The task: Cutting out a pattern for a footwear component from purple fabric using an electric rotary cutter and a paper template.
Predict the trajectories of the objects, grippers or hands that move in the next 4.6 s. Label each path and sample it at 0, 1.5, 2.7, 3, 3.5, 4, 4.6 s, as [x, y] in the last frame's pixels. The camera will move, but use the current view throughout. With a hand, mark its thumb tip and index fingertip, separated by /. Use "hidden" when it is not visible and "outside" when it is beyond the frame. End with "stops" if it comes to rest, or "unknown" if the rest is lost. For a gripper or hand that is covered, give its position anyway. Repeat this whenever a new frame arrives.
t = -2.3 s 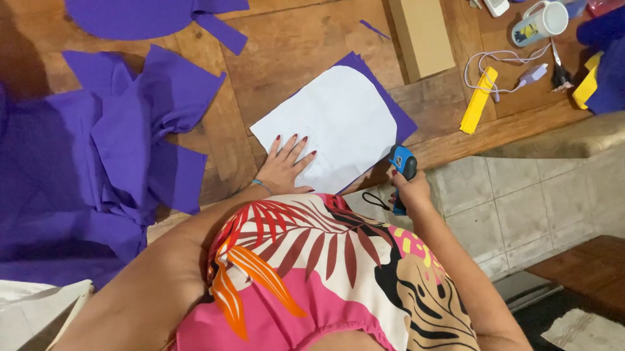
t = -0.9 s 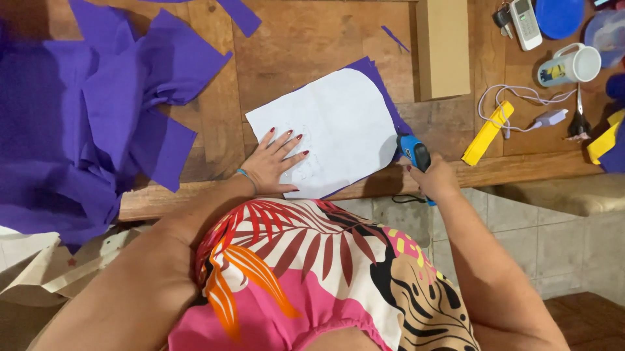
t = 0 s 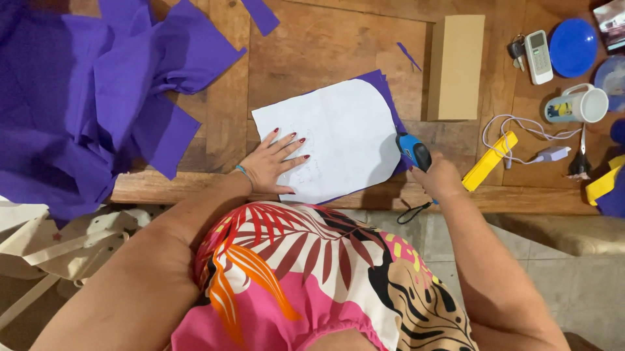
blue electric rotary cutter: [416, 156] [408, 120] [392, 92] [387, 90] [381, 85] [360, 87] [429, 139]
rounded purple fabric piece: [391, 107] [385, 94] [395, 126] [395, 125] [395, 122] [394, 125] hidden
right hand: [416, 167]/[430, 161] [408, 139]/[423, 122] [405, 114]/[409, 85] [402, 107]/[403, 78] [409, 101]/[401, 75] [385, 101]/[376, 76] [422, 150]/[435, 135]

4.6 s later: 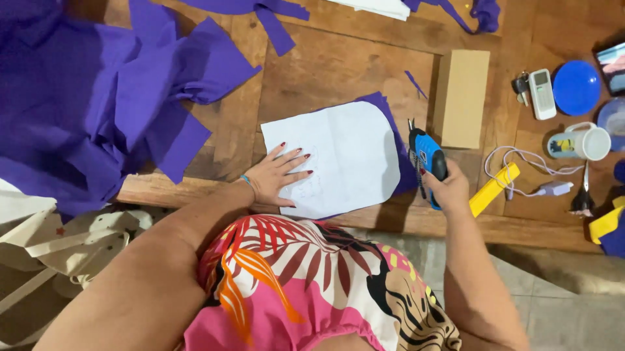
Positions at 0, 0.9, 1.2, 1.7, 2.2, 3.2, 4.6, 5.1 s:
blue electric rotary cutter: [429, 164] [467, 195] [479, 182] [471, 190] stops
white paper template: [332, 160] [332, 160] [332, 160] [332, 160] [332, 160] [363, 153] [336, 137] [334, 149]
rounded purple fabric piece: hidden hidden hidden hidden hidden [347, 222] [293, 185] hidden
long purple fabric offcut: [402, 156] [402, 156] [402, 156] [455, 96] outside hidden hidden hidden
left hand: [295, 208]/[311, 174] [301, 183]/[303, 149] [300, 182]/[302, 148] [300, 183]/[302, 149] [303, 181]/[303, 147] [260, 181]/[252, 156] [308, 118]/[286, 98] [330, 88]/[323, 81]
right hand: [422, 174]/[435, 160] [460, 189]/[468, 194] [441, 183]/[456, 177] [503, 100]/[501, 98] outside [418, 156]/[425, 157] [384, 144]/[392, 143] [348, 101]/[348, 93]

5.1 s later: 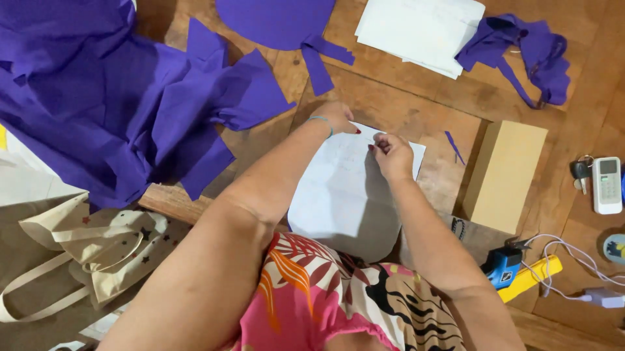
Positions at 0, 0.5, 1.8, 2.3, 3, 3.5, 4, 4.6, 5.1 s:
white paper template: [352, 193] [348, 193] [353, 183] [353, 183] [353, 200] [387, 208] [530, 208] [509, 194] [509, 194]
rounded purple fabric piece: hidden hidden hidden [359, 185] [359, 185] [359, 185] [353, 198] [349, 203] [309, 248]
left hand: [358, 133]/[354, 123] [363, 137]/[365, 130] [327, 134]/[319, 114] [323, 125]/[317, 115] [330, 177]/[331, 173] [358, 207]/[362, 202] [308, 183]/[296, 169] [316, 200]/[306, 193] [292, 219]/[292, 208]
right hand: [375, 148]/[377, 139] [370, 145]/[371, 143] [408, 228]/[410, 223] [407, 229]/[410, 224] [408, 228]/[409, 224] [420, 221]/[431, 205] [613, 184]/[616, 205] [374, 221]/[386, 221] [357, 256]/[375, 236]

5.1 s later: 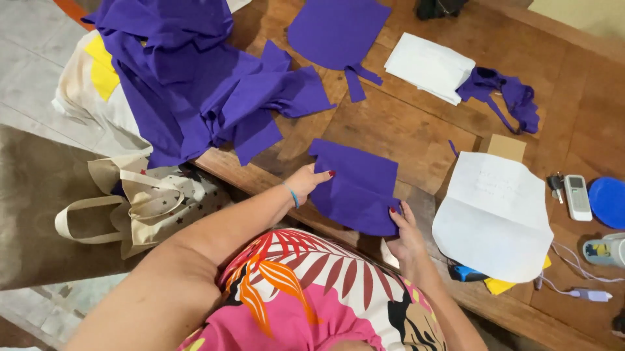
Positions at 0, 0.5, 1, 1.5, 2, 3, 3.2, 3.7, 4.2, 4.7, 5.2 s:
rounded purple fabric piece: [355, 188] [342, 81] outside [331, 21] [332, 38] stops
large purple fabric: [200, 83] [200, 83] [200, 83] [200, 83] [200, 83] [200, 83] [200, 83] [200, 83] [219, 91] [247, 101] [252, 107]
left hand: [339, 174]/[337, 170] [318, 53]/[315, 52] outside [293, 28]/[288, 24] [297, 33]/[291, 8] [311, 202]/[317, 197] [317, 200]/[318, 195] [276, 153]/[270, 131] [305, 133]/[307, 131] [368, 197]/[375, 195] [346, 181]/[359, 161]
right hand: [389, 208]/[401, 202] [383, 90]/[389, 82] outside [340, 54]/[351, 42] [347, 79]/[360, 57] [417, 205]/[416, 198] [387, 232]/[386, 216] [372, 230]/[370, 214] [395, 231]/[394, 217] [391, 187]/[390, 193] [380, 193]/[395, 196]

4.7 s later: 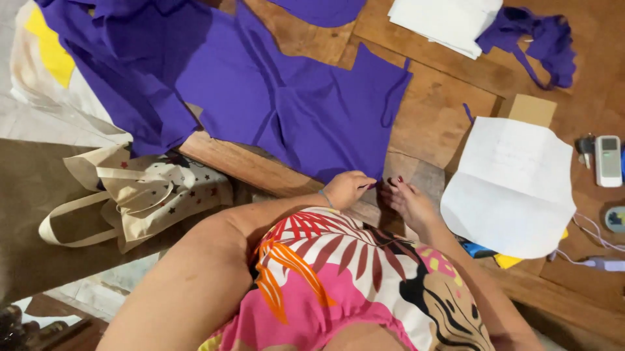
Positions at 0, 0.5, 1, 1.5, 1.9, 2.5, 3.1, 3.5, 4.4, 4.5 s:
large purple fabric: [225, 83] [234, 89] [244, 75] [244, 88] [255, 89] [245, 79] [257, 95] [271, 84] [261, 90] [254, 74]
thin purple fabric strip: hidden [390, 217] [405, 201] [433, 147] [459, 95] hidden hidden hidden hidden hidden
thin purple fabric strip: [394, 94] [394, 94] [394, 94] [424, 95] [472, 64] hidden hidden hidden hidden hidden
left hand: [369, 186]/[377, 183] [345, 170]/[358, 147] [342, 168]/[354, 140] [338, 169]/[353, 141] [342, 167]/[357, 139] [343, 167]/[357, 138] [360, 179]/[373, 149] [302, 184]/[305, 152] [290, 139]/[294, 138] [270, 101]/[290, 118]
right hand: [394, 177]/[393, 179] [382, 181]/[399, 180] [406, 193]/[409, 193] [391, 119]/[400, 115] [468, 76]/[467, 75] [422, 141]/[421, 141] [444, 131]/[447, 138] [442, 153]/[454, 156] [381, 109]/[382, 92] [318, 97]/[318, 78]

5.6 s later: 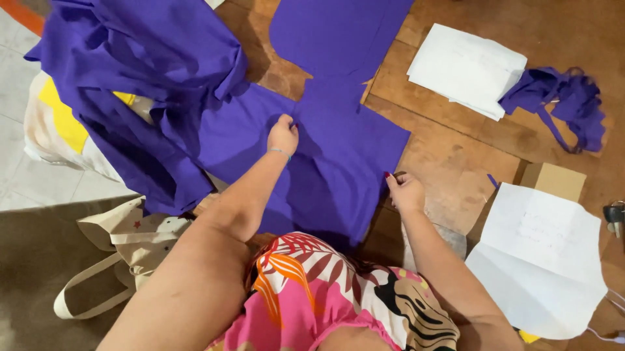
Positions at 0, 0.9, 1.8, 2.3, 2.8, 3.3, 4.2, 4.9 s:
large purple fabric: [249, 137] [252, 140] [272, 155] [294, 169] [293, 173] [290, 163] [287, 156] [294, 156]
left hand: [294, 126]/[291, 122] [290, 156]/[274, 159] [289, 198]/[293, 179] [321, 220]/[324, 212] [307, 245]/[309, 243] [315, 238]/[318, 235] [298, 119]/[295, 117] [332, 129]/[322, 128]
right hand: [388, 177]/[393, 183] [367, 214]/[371, 223] [379, 249]/[381, 254] [410, 273]/[410, 276] [409, 277]/[411, 283] [411, 272]/[416, 274] [410, 196]/[426, 177] [412, 198]/[427, 178]

